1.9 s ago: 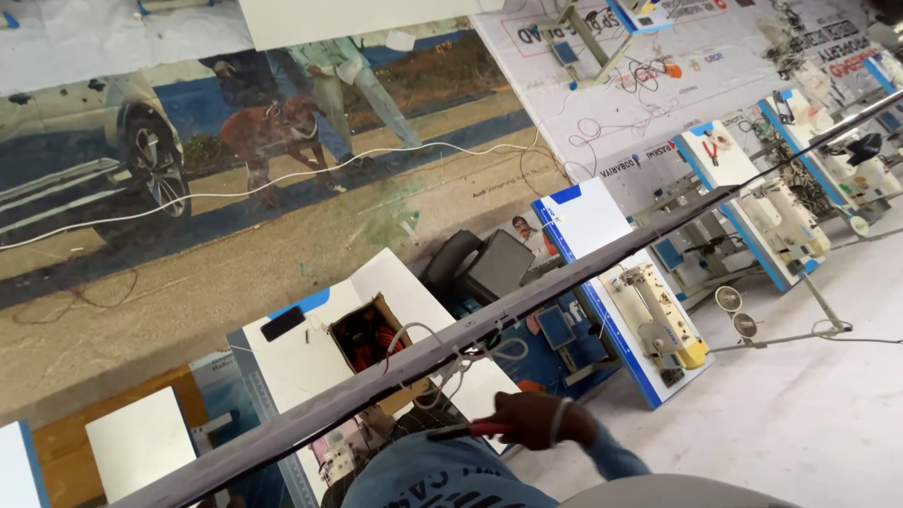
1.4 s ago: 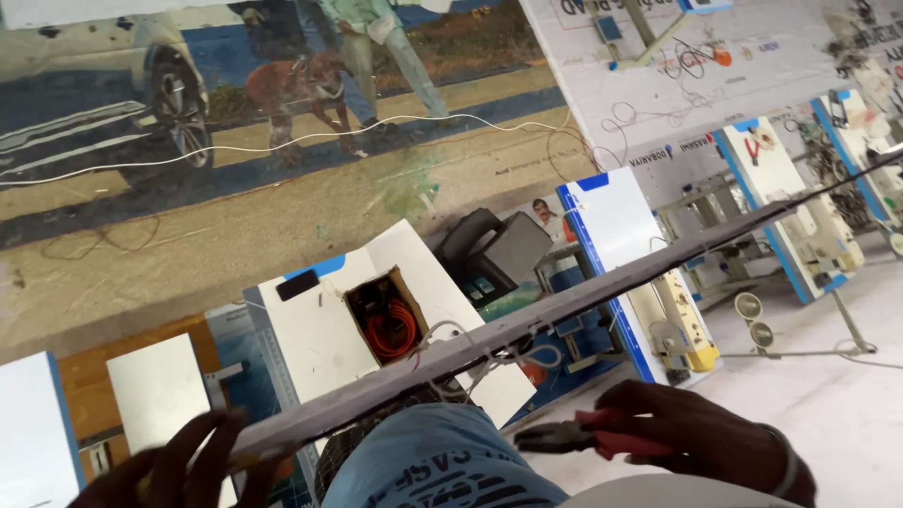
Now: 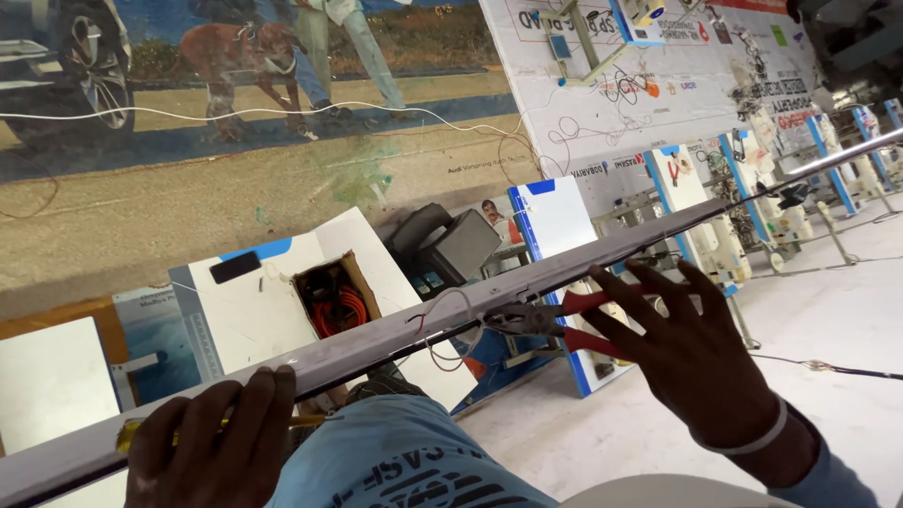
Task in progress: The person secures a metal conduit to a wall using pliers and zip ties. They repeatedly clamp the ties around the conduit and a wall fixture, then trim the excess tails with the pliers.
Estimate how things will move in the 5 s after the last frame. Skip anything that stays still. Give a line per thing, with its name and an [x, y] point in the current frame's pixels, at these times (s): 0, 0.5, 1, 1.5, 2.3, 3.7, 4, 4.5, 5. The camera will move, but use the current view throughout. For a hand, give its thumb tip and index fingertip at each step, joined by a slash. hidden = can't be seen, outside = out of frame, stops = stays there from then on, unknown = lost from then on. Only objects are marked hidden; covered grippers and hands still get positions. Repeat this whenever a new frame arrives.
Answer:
red-handled pliers: [562, 322] [544, 295] [561, 304] [587, 317] [572, 320] [551, 332] [549, 333] [537, 341] [682, 344]
yellow-handled screwdriver: [212, 426] [219, 425] [214, 427] [206, 421] [216, 416] [209, 424] [212, 414] [207, 425] [224, 412]
left hand: [266, 401]/[271, 368] [289, 401]/[273, 368] [287, 396]/[274, 364] [267, 394]/[266, 367] [276, 397]/[288, 363] [277, 403]/[276, 366] [273, 400]/[274, 366] [274, 402]/[272, 372] [279, 413]/[284, 370]
right hand: [640, 334]/[584, 299] [610, 298]/[572, 269] [619, 301]/[636, 288] [640, 345]/[625, 322] [618, 343]/[591, 306] [572, 362]/[565, 325] [592, 359]/[580, 333] [546, 356]/[549, 337] [631, 350]/[653, 319]

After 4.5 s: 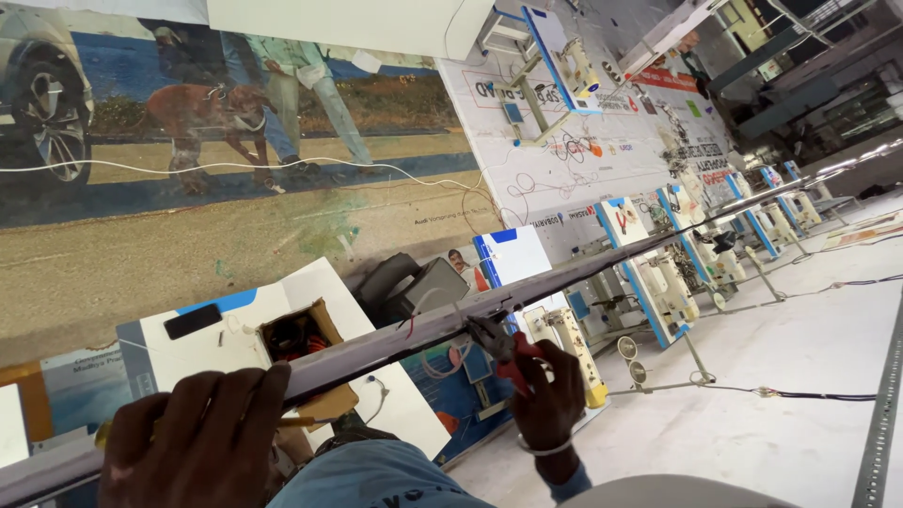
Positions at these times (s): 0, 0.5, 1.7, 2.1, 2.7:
red-handled pliers: [511, 353] [635, 347] hidden [713, 414] [573, 365]
yellow-handled screwdriver: [200, 429] [207, 428] hidden hidden [252, 445]
left hand: [268, 407]/[266, 378] [262, 430]/[269, 385] [141, 389]/[155, 369] [182, 447]/[205, 405] [247, 443]/[250, 396]
right hand: [519, 367]/[521, 348] [593, 355]/[609, 327] unknown

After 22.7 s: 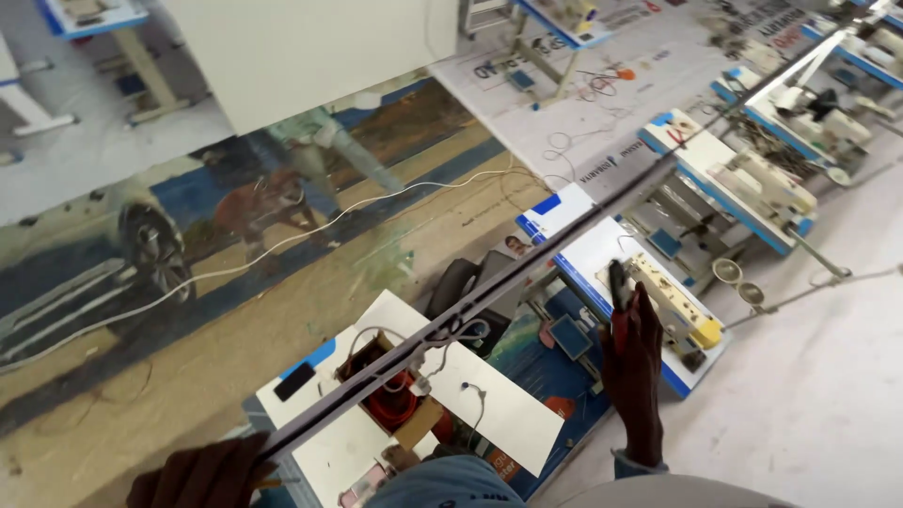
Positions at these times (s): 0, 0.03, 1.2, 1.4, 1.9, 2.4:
red-handled pliers: [621, 310] [609, 313] [453, 330] [453, 329] [469, 335] [474, 336]
yellow-handled screwdriver: [265, 484] [263, 484] [203, 507] [204, 507] outside outside
left hand: [260, 469]/[244, 437] [260, 469]/[244, 437] [248, 487]/[238, 446] [239, 489]/[235, 445] [233, 486]/[233, 450] [238, 494]/[232, 453]
right hand: [606, 330]/[617, 307] [598, 332]/[606, 310] [501, 360]/[456, 331] [500, 354]/[458, 321] [510, 364]/[479, 331] [497, 367]/[505, 357]

